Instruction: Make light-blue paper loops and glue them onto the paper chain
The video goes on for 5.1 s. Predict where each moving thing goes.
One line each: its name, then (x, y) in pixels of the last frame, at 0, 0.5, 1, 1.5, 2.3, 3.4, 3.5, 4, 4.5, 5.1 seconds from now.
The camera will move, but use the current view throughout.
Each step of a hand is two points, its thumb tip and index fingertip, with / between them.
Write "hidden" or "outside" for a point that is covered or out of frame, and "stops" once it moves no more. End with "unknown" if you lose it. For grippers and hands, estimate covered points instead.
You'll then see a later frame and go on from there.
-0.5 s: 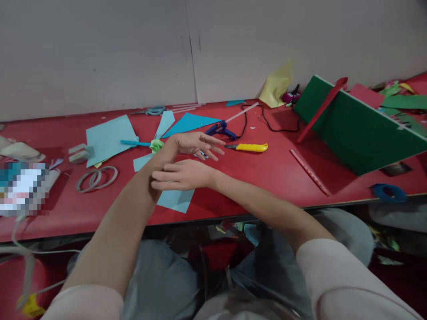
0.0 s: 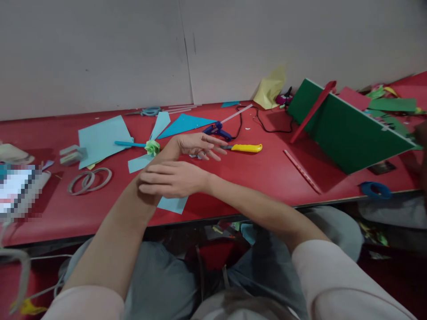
small light-blue paper sheet: (173, 202) (174, 189) (202, 165) (244, 170) (239, 162) (214, 170) (214, 171) (215, 172) (211, 174) (245, 160)
left hand: (214, 151)/(224, 146) (193, 154)/(190, 161) (201, 164)/(199, 148) (243, 166)/(252, 158) (216, 142)/(216, 140) (207, 157)/(208, 161) (208, 160)/(208, 161) (213, 163)/(209, 162) (212, 164)/(210, 161) (244, 149)/(241, 147)
right hand: (161, 185)/(147, 182) (180, 195)/(178, 187) (205, 165)/(200, 163) (116, 195)/(111, 175) (199, 154)/(193, 141) (222, 162)/(218, 160) (222, 163)/(218, 162) (220, 164)/(217, 161) (213, 173)/(211, 172) (162, 186)/(165, 165)

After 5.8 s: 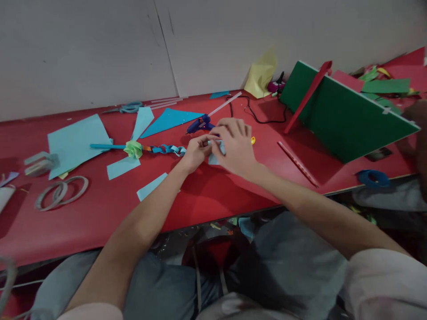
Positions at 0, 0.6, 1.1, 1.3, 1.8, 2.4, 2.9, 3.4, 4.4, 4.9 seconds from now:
small light-blue paper sheet: (216, 154) (220, 160) (219, 164) (219, 165) (218, 165) (220, 166) (219, 164) (217, 156) (220, 143) (219, 146)
left hand: (221, 142)/(218, 143) (220, 148)/(217, 148) (221, 154)/(217, 155) (221, 155)/(217, 155) (220, 154)/(216, 154) (220, 155)/(217, 156) (217, 151)/(215, 153) (209, 145)/(208, 143) (217, 147)/(203, 129) (214, 143)/(209, 137)
right hand: (205, 147)/(202, 141) (221, 149)/(220, 152) (219, 154)/(218, 157) (219, 154)/(217, 158) (222, 155)/(218, 158) (221, 155)/(219, 157) (225, 152)/(221, 156) (228, 162)/(219, 154) (229, 147)/(229, 129) (225, 148)/(223, 133)

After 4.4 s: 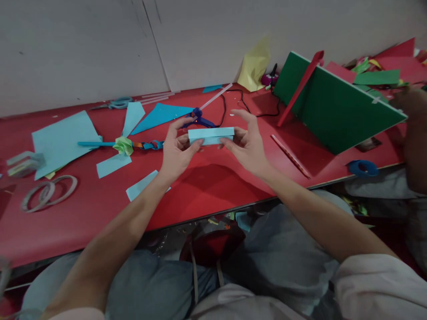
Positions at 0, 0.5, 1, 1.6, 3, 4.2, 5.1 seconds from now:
small light-blue paper sheet: (211, 136) (210, 140) (209, 145) (206, 147) (209, 147) (206, 152) (209, 152)
left hand: (207, 140)/(193, 122) (204, 136)/(200, 131) (208, 141)/(203, 140) (203, 143)/(204, 145) stops
right hand: (219, 140)/(219, 122) (216, 141)/(213, 126) (211, 142)/(209, 140) (211, 146)/(204, 143) (210, 147)/(208, 148) (216, 147)/(209, 148) (211, 149)/(209, 150)

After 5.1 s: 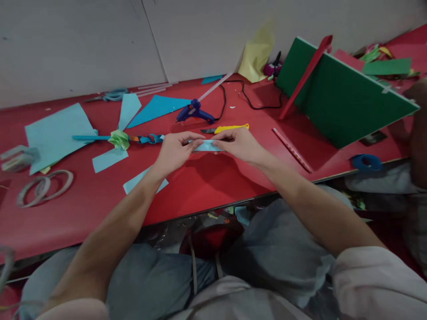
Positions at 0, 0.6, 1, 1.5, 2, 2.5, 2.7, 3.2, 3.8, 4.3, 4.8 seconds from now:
small light-blue paper sheet: (207, 146) (211, 146) (208, 141) (204, 134) (206, 135) (205, 140) (207, 141) (207, 143) (207, 139) (205, 140) (213, 145)
left hand: (207, 140)/(204, 140) (208, 140)/(205, 143) (209, 147)/(209, 139) (205, 140)/(202, 138) (208, 138)/(196, 114) (207, 142)/(204, 131) (209, 143)/(208, 134) (209, 137)/(207, 140) (205, 135)/(206, 136) (205, 143)/(206, 139) (208, 145)/(210, 146)
right hand: (209, 143)/(207, 143) (215, 138)/(213, 142) (219, 137)/(213, 140) (211, 139)/(211, 140) (209, 138)/(211, 121) (208, 141)/(205, 136) (209, 138)/(206, 137) (210, 142)/(207, 138) (211, 138)/(209, 135) (209, 140)/(207, 136) (215, 143)/(212, 151)

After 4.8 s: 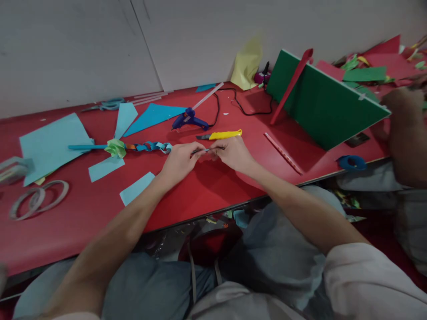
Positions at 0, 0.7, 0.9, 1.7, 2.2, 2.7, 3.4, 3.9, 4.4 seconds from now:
small light-blue paper sheet: (208, 151) (204, 151) (203, 151) (191, 151) (166, 184) (163, 196) (197, 154) (194, 164) (193, 165)
left hand: (203, 151)/(205, 152) (199, 149)/(201, 152) (203, 149)/(202, 153) (231, 136)/(229, 147) (242, 136)/(242, 147) (239, 134)/(241, 145) (197, 155)/(195, 158) (187, 165)/(191, 166) (190, 165)/(188, 164)
right hand: (211, 149)/(208, 156) (204, 153)/(208, 162) (206, 148)/(206, 159) (200, 157)/(191, 153) (192, 175)/(173, 177) (190, 177)/(173, 184) (199, 155)/(200, 156) (203, 161)/(197, 165) (199, 165)/(192, 161)

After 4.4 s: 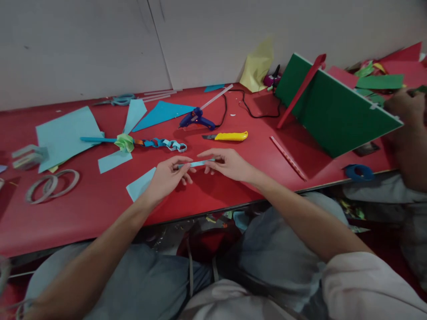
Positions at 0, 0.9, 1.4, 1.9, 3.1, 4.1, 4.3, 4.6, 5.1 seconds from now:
small light-blue paper sheet: (197, 164) (192, 164) (189, 162) (179, 163) (181, 132) (182, 135) stops
blue hot glue gun: (196, 117) (196, 117) (196, 117) (196, 117) (218, 109) (218, 127) stops
left hand: (195, 163)/(192, 162) (192, 158)/(190, 170) (196, 161)/(192, 168) (185, 155)/(183, 164) (190, 131)/(191, 139) (187, 133)/(194, 141) stops
right hand: (203, 164)/(196, 160) (196, 168)/(200, 176) (195, 169)/(200, 179) (200, 155)/(201, 167) (215, 117)/(215, 120) (214, 134)/(212, 128) stops

